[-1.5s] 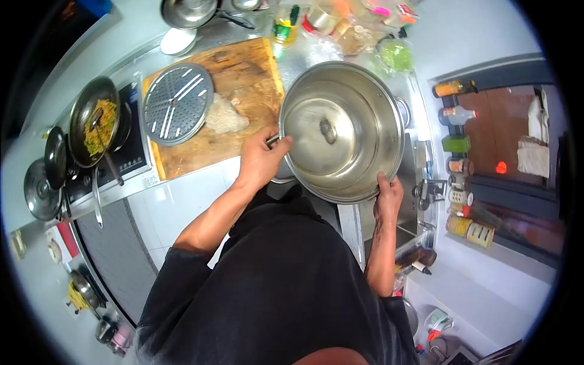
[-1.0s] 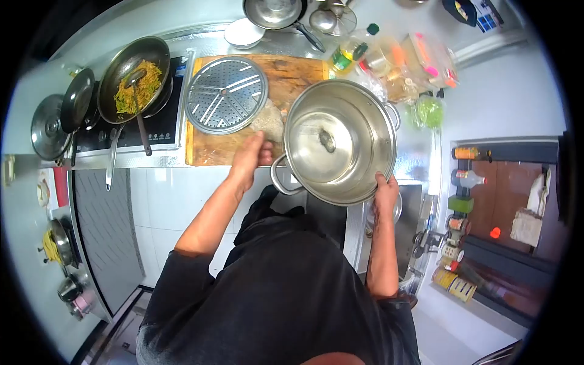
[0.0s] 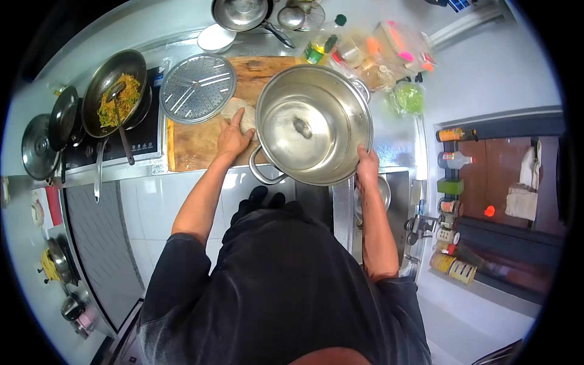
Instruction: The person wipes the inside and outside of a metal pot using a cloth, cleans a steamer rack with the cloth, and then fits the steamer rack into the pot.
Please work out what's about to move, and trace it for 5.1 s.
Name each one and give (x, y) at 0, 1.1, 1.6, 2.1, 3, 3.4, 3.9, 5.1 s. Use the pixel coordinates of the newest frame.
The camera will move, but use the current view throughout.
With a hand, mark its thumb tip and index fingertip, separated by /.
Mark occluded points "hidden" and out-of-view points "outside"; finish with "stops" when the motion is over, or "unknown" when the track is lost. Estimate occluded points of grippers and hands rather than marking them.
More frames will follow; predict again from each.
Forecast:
large stainless steel pot: (313, 125) (301, 114) (281, 108) (288, 109) (285, 110) (286, 113) (288, 114) (293, 117)
beige cloth with orange trim: (239, 114) (211, 164) (320, 127) (262, 94) (315, 131) (298, 80) (289, 78) (284, 144)
left hand: (251, 129)/(239, 109) (215, 195)/(196, 177) (229, 131)/(219, 103) (232, 118)/(225, 98) (232, 120)/(227, 104) (233, 113)/(231, 101) (235, 119)/(232, 99) (238, 117)/(234, 102)
right hand: (361, 146)/(355, 143) (340, 160)/(350, 136) (324, 122)/(322, 111) (249, 96)/(259, 79) (309, 137)/(312, 134) (287, 71)/(283, 68) (290, 84)/(285, 81) (289, 157)/(282, 154)

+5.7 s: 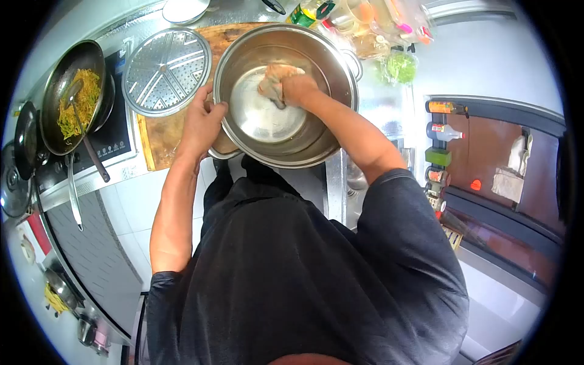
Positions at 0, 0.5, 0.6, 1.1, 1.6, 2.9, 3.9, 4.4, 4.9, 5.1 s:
large stainless steel pot: (285, 97) (287, 95) (287, 96) (289, 95) (286, 94) (292, 97) (309, 103) (330, 116) (275, 122) (258, 118)
beige cloth with orange trim: (276, 82) (240, 81) (265, 69) (237, 99) (231, 73) (334, 143) (354, 141) (362, 153) (313, 70) (331, 101)
left hand: (226, 104)/(221, 85) (225, 106)/(224, 90) (225, 105)/(222, 88) (215, 91)/(220, 87) (198, 91)/(214, 94) (226, 94)/(225, 94) (312, 169)/(304, 157) (309, 156)/(288, 159) (242, 141)/(231, 132) (219, 138)/(212, 127)
right hand: (285, 97)/(286, 91) (249, 91)/(245, 82) (267, 79)/(266, 70) (229, 95)/(226, 94) (225, 104)/(223, 87) (345, 165)/(348, 150) (357, 152)/(365, 133) (338, 195)/(354, 178) (316, 79)/(305, 66) (320, 136)/(318, 118)

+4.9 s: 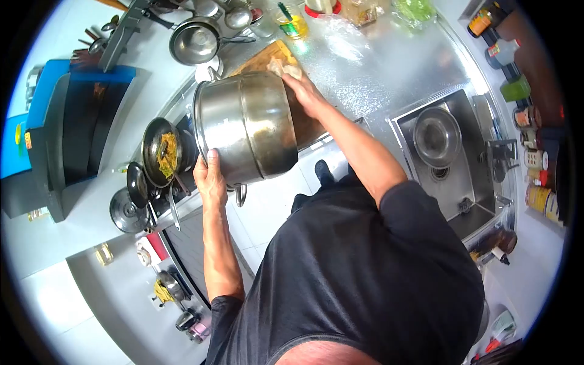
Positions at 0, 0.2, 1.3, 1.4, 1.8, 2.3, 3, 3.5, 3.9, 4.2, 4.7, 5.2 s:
large stainless steel pot: (246, 128) (236, 130) (230, 129) (232, 125) (238, 105) (245, 106) (252, 119) (260, 115) (256, 129) (251, 130) (244, 145) (242, 149)
beige cloth with orange trim: (284, 69) (266, 92) (295, 97) (298, 102) (292, 139) (269, 154) (290, 61) (263, 150) (222, 82) (226, 74) (214, 104) (213, 106)
left hand: (212, 150)/(219, 146) (202, 152)/(210, 147) (181, 148)/(190, 142) (177, 138)/(186, 132) (184, 116)/(195, 108) (187, 117)/(199, 109) (194, 124)/(210, 116) (214, 135)/(231, 139) (216, 136)/(229, 137) (211, 143)/(226, 141) (220, 160)/(232, 151) (222, 164)/(235, 155)
right hand: (285, 75)/(281, 69) (272, 123)/(265, 110) (292, 91)/(283, 99) (299, 100)/(286, 105) (285, 145)/(284, 142) (278, 173)/(271, 160) (292, 62)/(292, 44) (273, 175)/(252, 167) (217, 85)/(214, 76) (224, 72)/(228, 66) (207, 103)/(203, 96) (206, 106)/(204, 95)

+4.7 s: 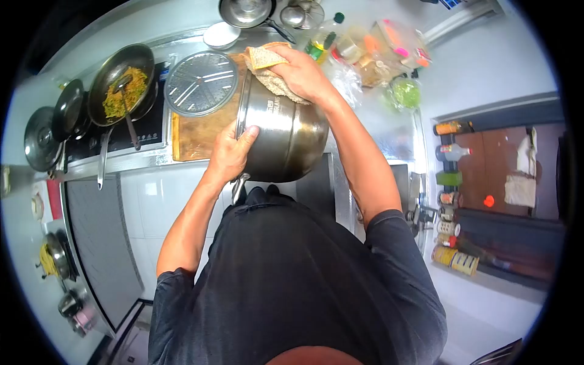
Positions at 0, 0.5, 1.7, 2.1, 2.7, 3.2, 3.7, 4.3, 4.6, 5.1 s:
large stainless steel pot: (283, 126) (279, 129) (272, 122) (271, 121) (268, 122) (286, 107) (270, 120) (258, 121) (271, 113) (258, 124)
beige cloth with orange trim: (272, 71) (271, 73) (287, 81) (287, 76) (292, 67) (235, 131) (260, 71) (249, 82) (244, 95) (260, 61)
left hand: (257, 126)/(261, 125) (257, 132)/(260, 130) (246, 139)/(225, 147) (248, 147)/(221, 149) (238, 169)/(221, 167) (235, 154)/(226, 153) (244, 145)/(225, 149) (240, 138)/(223, 140) (231, 137)/(220, 135) (209, 144)/(201, 140)
right hand: (271, 66)/(264, 56) (270, 67)/(267, 56) (290, 82)/(283, 62) (292, 75)/(284, 56) (296, 61)/(288, 47) (252, 155)/(232, 157) (267, 68)/(242, 66) (257, 80)/(234, 74) (214, 134)/(213, 127) (260, 75)/(251, 58)

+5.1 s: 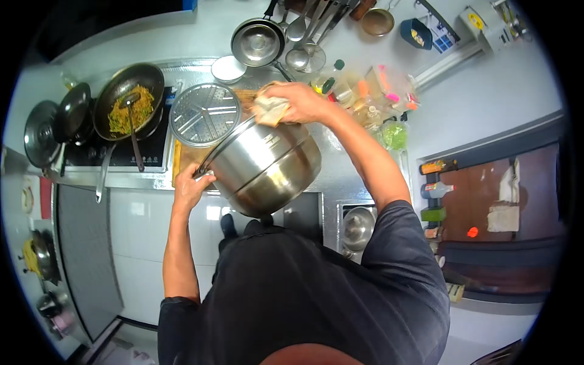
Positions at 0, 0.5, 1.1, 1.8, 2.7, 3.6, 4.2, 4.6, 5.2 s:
large stainless steel pot: (263, 164) (263, 155) (285, 169) (293, 146) (276, 172) (256, 175) (265, 170) (285, 166) (274, 148)
beige cloth with orange trim: (271, 108) (300, 104) (304, 114) (331, 122) (343, 164) (310, 150) (305, 147) (326, 148) (306, 145)
left hand: (214, 177)/(206, 172) (207, 169)/(202, 161) (284, 119)/(258, 120) (244, 116)/(236, 130) (256, 128)/(238, 131) (301, 172)/(285, 148) (249, 137)/(235, 121) (246, 130)/(236, 109) (213, 104)/(218, 109)
right hand: (270, 120)/(263, 103) (297, 110)/(296, 96) (305, 120)/(306, 106) (333, 125)/(334, 111) (352, 159)/(354, 149) (312, 158)/(323, 139) (304, 154)/(315, 142) (322, 146)/(321, 137) (297, 191)/(300, 166)

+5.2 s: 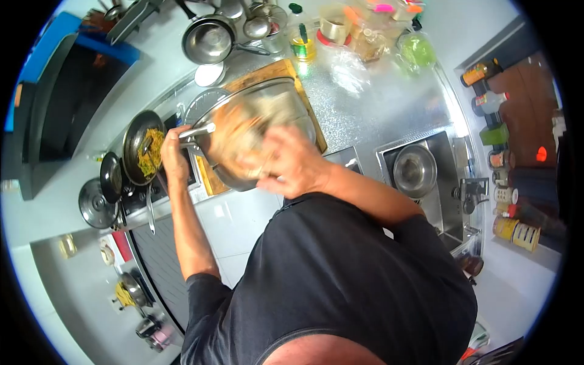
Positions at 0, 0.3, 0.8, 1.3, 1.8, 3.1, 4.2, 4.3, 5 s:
large stainless steel pot: (256, 133) (254, 126) (242, 125) (232, 128) (238, 121) (224, 147) (238, 162) (244, 160) (261, 148)
beige cloth with orange trim: (246, 133) (218, 146) (287, 93) (274, 99) (218, 182) (225, 75) (279, 117) (291, 120) (305, 103)
left hand: (174, 133)/(187, 129) (196, 116)/(190, 131) (187, 126)/(186, 138) (187, 137)/(192, 143) (186, 146)/(191, 150) (193, 172)/(192, 167) (195, 143)/(190, 152) (200, 142)/(194, 150) (202, 136)/(201, 149)
right hand: (260, 182)/(244, 159) (225, 188)/(212, 183) (290, 94)/(287, 95) (278, 120)/(280, 103) (239, 199)/(232, 194) (230, 86)/(231, 73) (288, 129)/(290, 119) (293, 127)/(295, 122) (306, 106)/(306, 95)

